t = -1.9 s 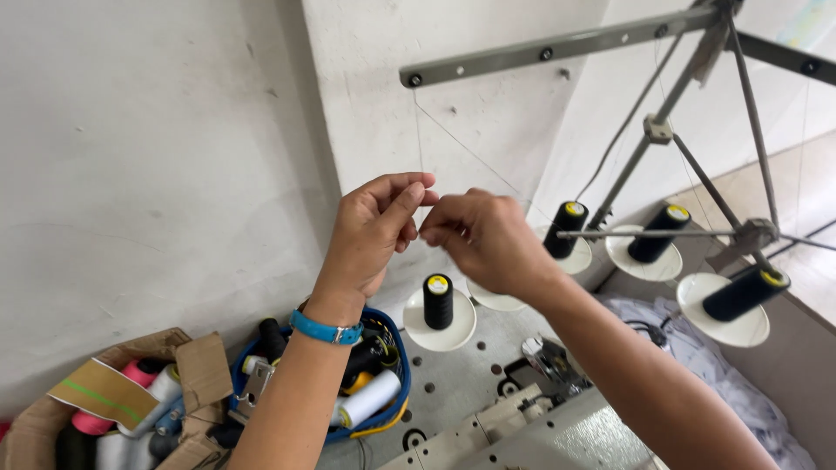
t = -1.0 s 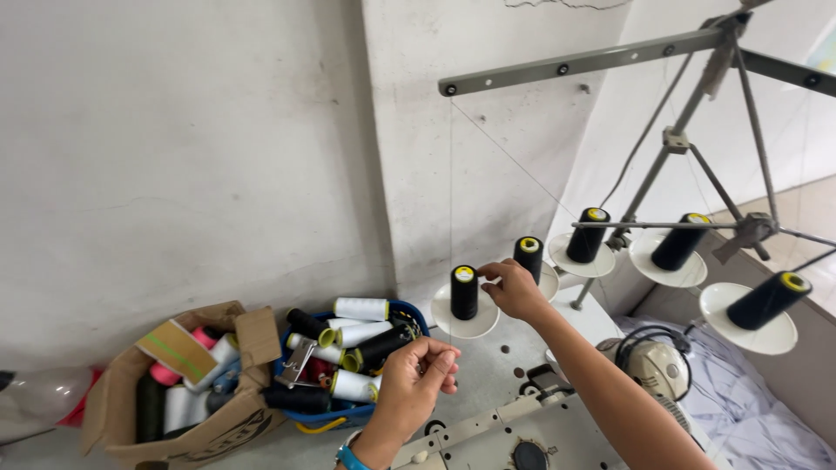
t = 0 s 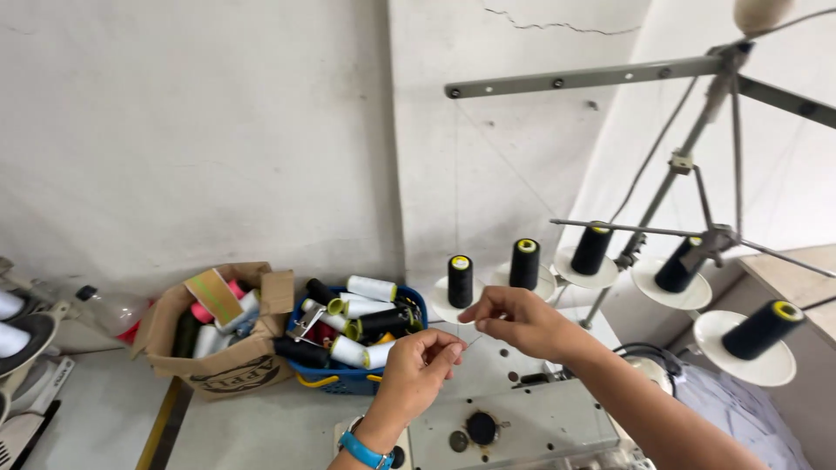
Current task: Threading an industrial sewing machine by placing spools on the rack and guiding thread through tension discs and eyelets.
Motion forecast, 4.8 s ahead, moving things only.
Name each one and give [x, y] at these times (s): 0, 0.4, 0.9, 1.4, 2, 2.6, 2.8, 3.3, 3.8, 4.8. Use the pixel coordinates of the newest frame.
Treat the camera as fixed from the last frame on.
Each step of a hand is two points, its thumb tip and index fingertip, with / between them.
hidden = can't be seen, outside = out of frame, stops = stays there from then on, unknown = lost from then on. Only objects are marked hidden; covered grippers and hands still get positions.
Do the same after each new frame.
black sewing thread: [470, 342] [494, 327] [495, 273] [482, 265] [486, 264] [470, 243] [468, 239] [467, 247] [466, 244] [550, 351]
left hand: [458, 345]/[465, 352] [489, 345]/[490, 348] [503, 279]/[507, 248] [479, 262]/[473, 269] [482, 264]/[483, 267] [467, 239]/[469, 248] [466, 240]/[462, 247] [464, 247]/[466, 253] [460, 241]/[463, 249] [542, 344]/[548, 336]
right hand: [482, 322]/[482, 328] [497, 288]/[498, 293] [499, 277]/[506, 275] [497, 273]/[488, 270] [497, 256]/[494, 257] [468, 252]/[478, 235] [478, 258]/[471, 237] [472, 256]/[471, 251] [475, 240]/[477, 240] [552, 353]/[564, 350]

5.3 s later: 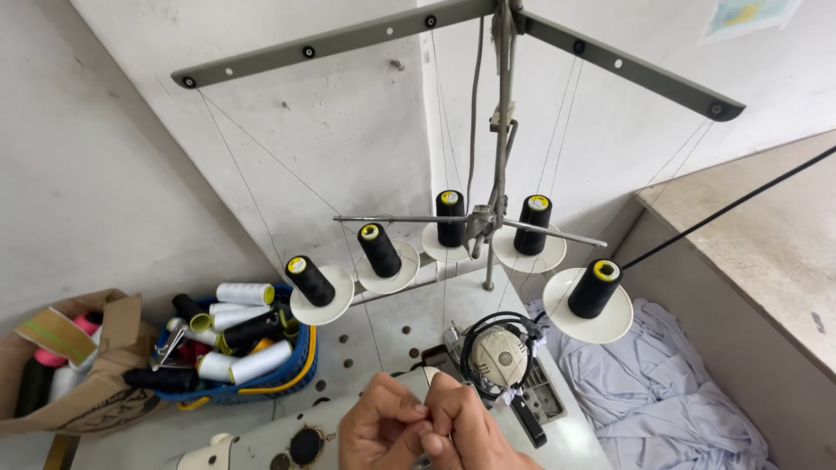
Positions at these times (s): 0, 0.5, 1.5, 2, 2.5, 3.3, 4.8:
black sewing thread: [428, 411] [406, 336] [372, 226] [373, 231] [340, 149] outside [302, 121]
left hand: [434, 420]/[420, 420] [322, 285]/[335, 282] [369, 230]/[367, 228] [366, 225]/[357, 240] [326, 136]/[331, 161] outside [217, 103]/[221, 103]
right hand: [428, 425]/[441, 432] [595, 374]/[589, 394] unknown

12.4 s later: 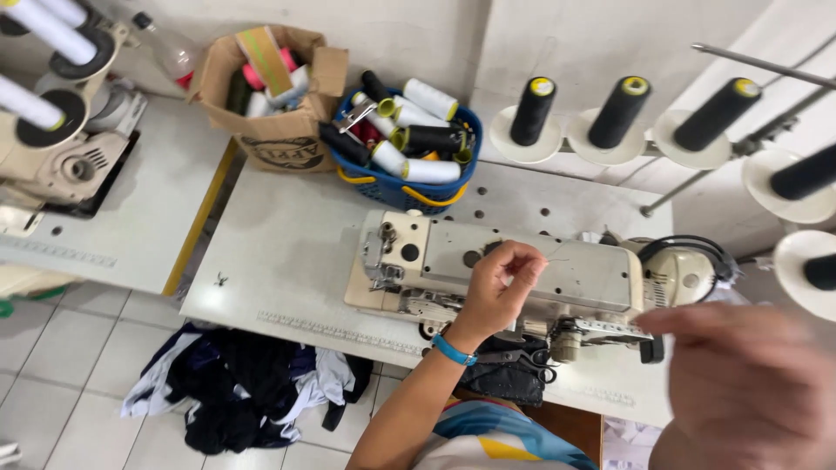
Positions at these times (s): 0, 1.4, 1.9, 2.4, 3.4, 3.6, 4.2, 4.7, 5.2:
black sewing thread: [549, 262] hidden hidden hidden [534, 252] [523, 233] [486, 233] stops
right hand: [750, 424]/[720, 334] outside unknown

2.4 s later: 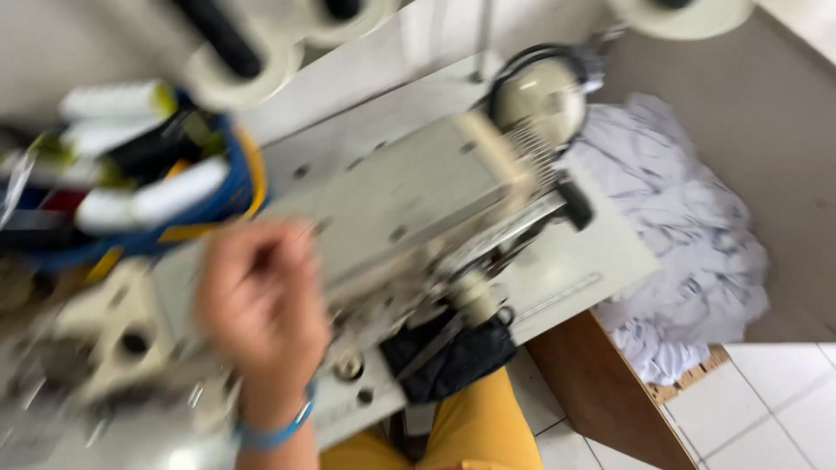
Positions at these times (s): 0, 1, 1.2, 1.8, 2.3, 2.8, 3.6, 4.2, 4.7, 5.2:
black sewing thread: hidden [308, 262] [258, 246] [226, 282] [227, 289] [233, 289] [223, 296] [209, 288] [230, 259] [230, 254]
left hand: [308, 244]/[318, 238] [293, 281]/[317, 268] [243, 262]/[265, 252] [198, 273]/[223, 271] [196, 286]/[220, 285] [202, 284]/[227, 285] [192, 291]/[218, 291] [184, 297]/[209, 289] [215, 275]/[235, 261] [214, 268]/[237, 260]
right hand: [610, 466]/[617, 452] outside [392, 366]/[398, 379] [237, 288]/[207, 267] [239, 289]/[210, 269] [242, 291]/[213, 269] [235, 299]/[204, 279] [249, 324]/[234, 247] outside outside

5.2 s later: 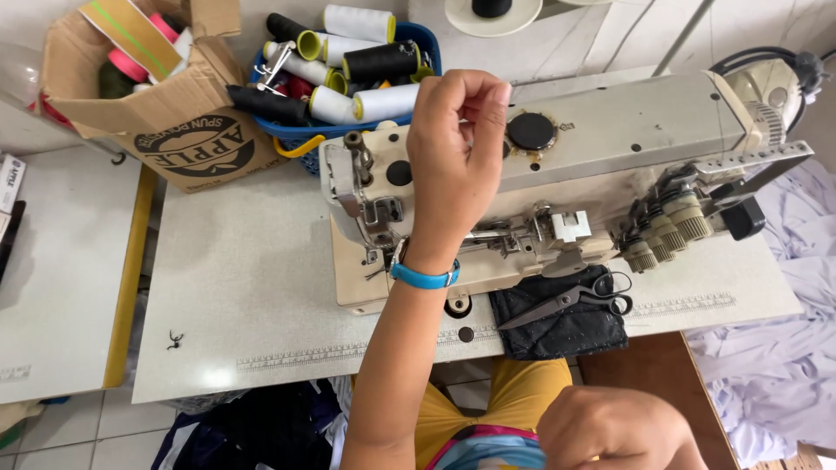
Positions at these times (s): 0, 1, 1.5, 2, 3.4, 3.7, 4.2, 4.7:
black sewing thread: [511, 89] [518, 109] [516, 122] [529, 118] [526, 97] [526, 96] [539, 111] [506, 127]
left hand: [501, 92]/[503, 101] [508, 110]/[509, 121] [511, 113]/[509, 123] [471, 138]/[486, 82] [308, 178]/[320, 141] [308, 180]/[320, 141] [307, 188]/[320, 150] [306, 178]/[323, 151]
right hand: outside [540, 145]/[563, 63] [514, 125]/[506, 127] [539, 121]/[521, 119] [540, 93]/[518, 101] [544, 94]/[521, 101] [553, 110]/[531, 116] [519, 127]/[500, 136]

